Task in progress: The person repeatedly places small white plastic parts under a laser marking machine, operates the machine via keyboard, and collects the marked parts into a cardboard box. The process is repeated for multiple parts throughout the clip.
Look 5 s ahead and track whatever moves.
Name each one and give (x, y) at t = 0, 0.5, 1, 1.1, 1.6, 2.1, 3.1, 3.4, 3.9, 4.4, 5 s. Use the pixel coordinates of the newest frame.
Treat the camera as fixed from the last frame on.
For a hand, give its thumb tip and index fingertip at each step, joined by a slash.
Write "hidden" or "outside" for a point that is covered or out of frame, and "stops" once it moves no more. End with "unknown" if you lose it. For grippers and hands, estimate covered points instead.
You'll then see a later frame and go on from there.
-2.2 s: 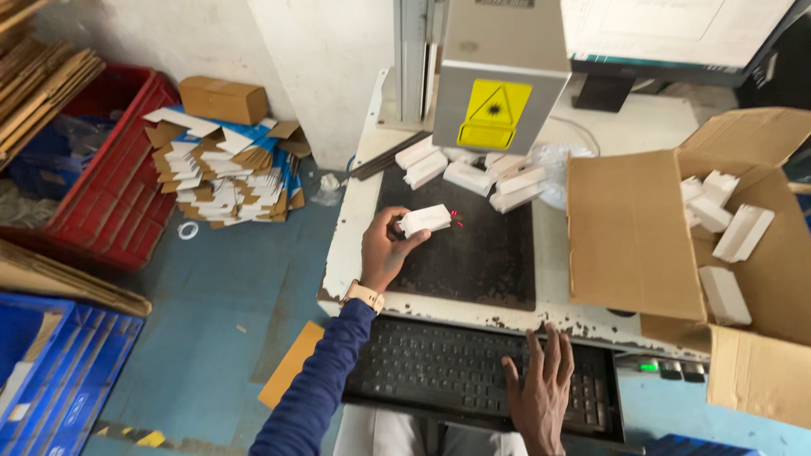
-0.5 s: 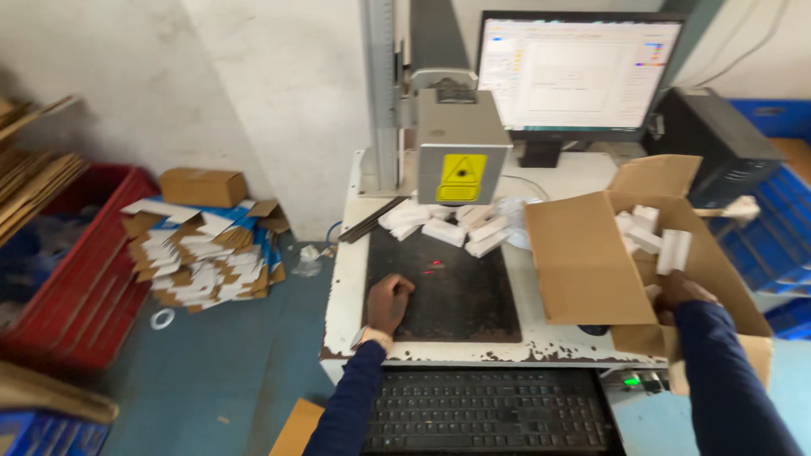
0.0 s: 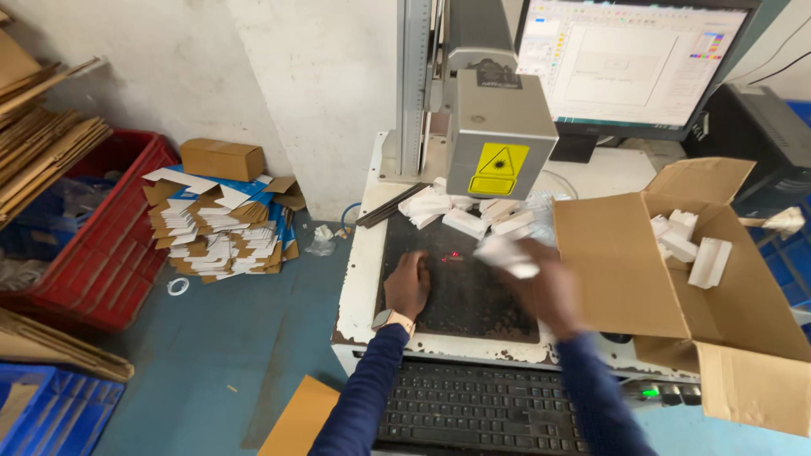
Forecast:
white plastic casing: (506, 256) (454, 258) (456, 254) (455, 253) (455, 254) (455, 255) stops
left hand: (422, 266)/(425, 254) (429, 268)/(430, 252) (432, 261)/(428, 258) (431, 261)/(428, 258) (431, 264)/(428, 259) (432, 265)/(428, 261) (432, 266)/(428, 261) (432, 266)/(428, 262) (427, 269)/(421, 268) (426, 288)/(410, 291) (426, 287)/(409, 293)
right hand: (503, 271)/(518, 242) (461, 270)/(477, 247) (469, 268)/(481, 255) (469, 268)/(481, 256) (470, 268)/(481, 256) (471, 269)/(481, 257) (471, 269)/(481, 259) (471, 270)/(480, 259) (499, 335)/(503, 328) (499, 414)/(516, 408) (504, 413)/(514, 420)

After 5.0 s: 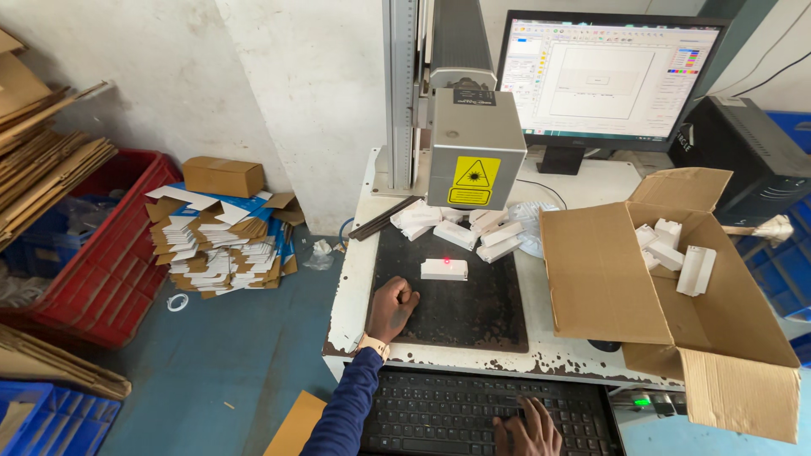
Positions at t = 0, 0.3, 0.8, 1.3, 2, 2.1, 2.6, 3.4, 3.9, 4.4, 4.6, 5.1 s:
left hand: (418, 295)/(401, 301) (418, 295)/(401, 301) (419, 289)/(407, 289) (455, 290)/(422, 250) (446, 286)/(413, 254) (445, 285)/(412, 254) (443, 283)/(413, 256) (443, 279)/(416, 256) (437, 281)/(414, 255) (437, 281)/(414, 256) (438, 281)/(414, 257) (440, 282)/(412, 264)
right hand: (498, 421)/(509, 428) (498, 423)/(508, 428) (499, 423)/(509, 427) (500, 424)/(509, 424) (500, 424)/(509, 424) (501, 424)/(510, 424) (501, 425)/(510, 425) (463, 283)/(482, 256) stops

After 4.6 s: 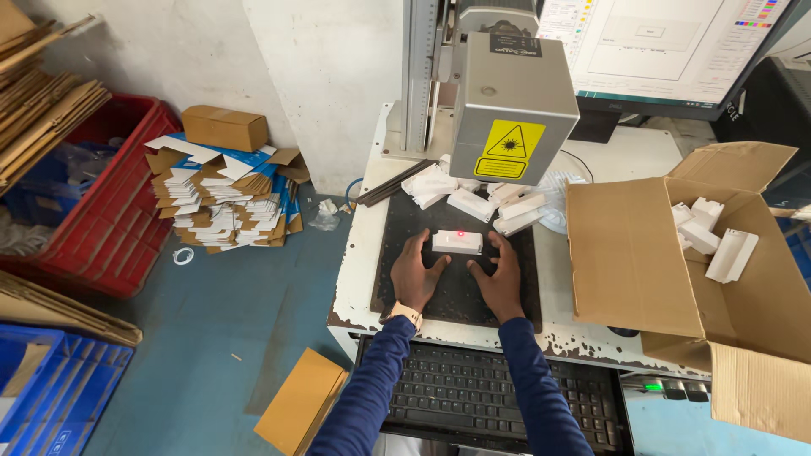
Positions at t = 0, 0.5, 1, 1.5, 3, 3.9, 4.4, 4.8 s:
white plastic casing: (457, 242) (457, 242) (457, 242) (457, 242) (457, 242) (457, 242) (459, 233) (466, 227)
right hand: (469, 264)/(491, 232) (472, 263)/(492, 234) (471, 264)/(491, 234) (471, 264)/(489, 235) (471, 265)/(490, 236) (472, 265)/(501, 229) (471, 265)/(498, 228) (475, 243)/(487, 229)

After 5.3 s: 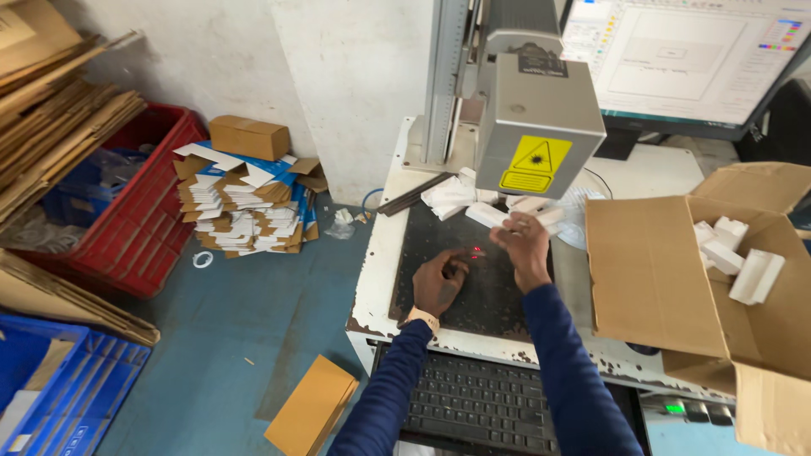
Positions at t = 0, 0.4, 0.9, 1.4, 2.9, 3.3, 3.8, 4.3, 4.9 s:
white plastic casing: (757, 276) (757, 276) (765, 263) (783, 233) (479, 253) stops
left hand: (461, 269)/(464, 252) (458, 266)/(460, 255) (467, 267)/(463, 259) (467, 266)/(467, 258) (460, 268)/(452, 245) (461, 268)/(453, 244) (457, 270)/(447, 245) (443, 264)/(445, 259) (441, 268)/(443, 260)
right hand: (500, 229)/(510, 216) (704, 263)/(723, 250) (712, 280)/(737, 264) (734, 260)/(754, 253) (493, 274)/(505, 256) (494, 274)/(505, 256) (504, 282)/(518, 265) (532, 436)/(548, 419) (536, 424)/(567, 403)

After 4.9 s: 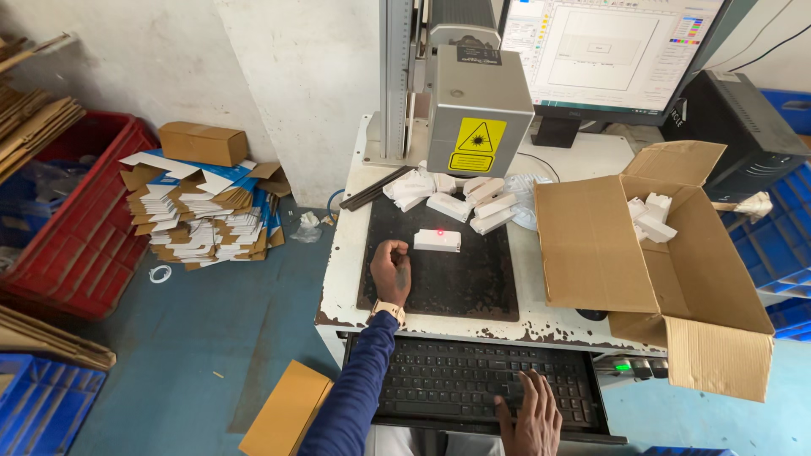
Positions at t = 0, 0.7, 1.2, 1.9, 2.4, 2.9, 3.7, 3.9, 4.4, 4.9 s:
right hand: (500, 397)/(527, 374) (502, 399)/(521, 376) (502, 399)/(516, 377) (502, 400)/(515, 379) (502, 400)/(513, 379) stops

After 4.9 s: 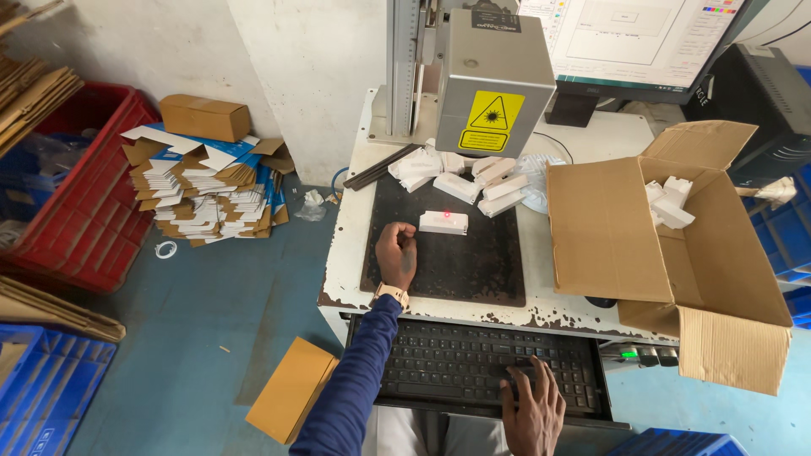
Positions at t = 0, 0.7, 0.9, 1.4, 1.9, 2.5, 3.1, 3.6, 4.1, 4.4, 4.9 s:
white plastic casing: (444, 223) (444, 223) (444, 223) (444, 223) (445, 217) (475, 221) (500, 272) (465, 250) (504, 172) stops
left hand: (408, 239)/(410, 231) (408, 239)/(411, 229) (408, 239)/(411, 229) (411, 237)/(411, 217) (422, 235)/(420, 211) (430, 235)/(427, 200) (429, 233)/(430, 210) (421, 227)/(424, 210) (418, 226)/(419, 206) (421, 225)/(422, 208) (420, 226)/(424, 211)
right hand: (505, 384)/(514, 368) (504, 383)/(514, 367) (505, 384)/(513, 369) (493, 367)/(504, 347) (451, 235)/(469, 215) (513, 246)/(531, 209) (549, 307)/(576, 270) (488, 260)/(504, 237) (494, 192)/(492, 181) (487, 259)/(483, 231) (557, 308)/(548, 284)

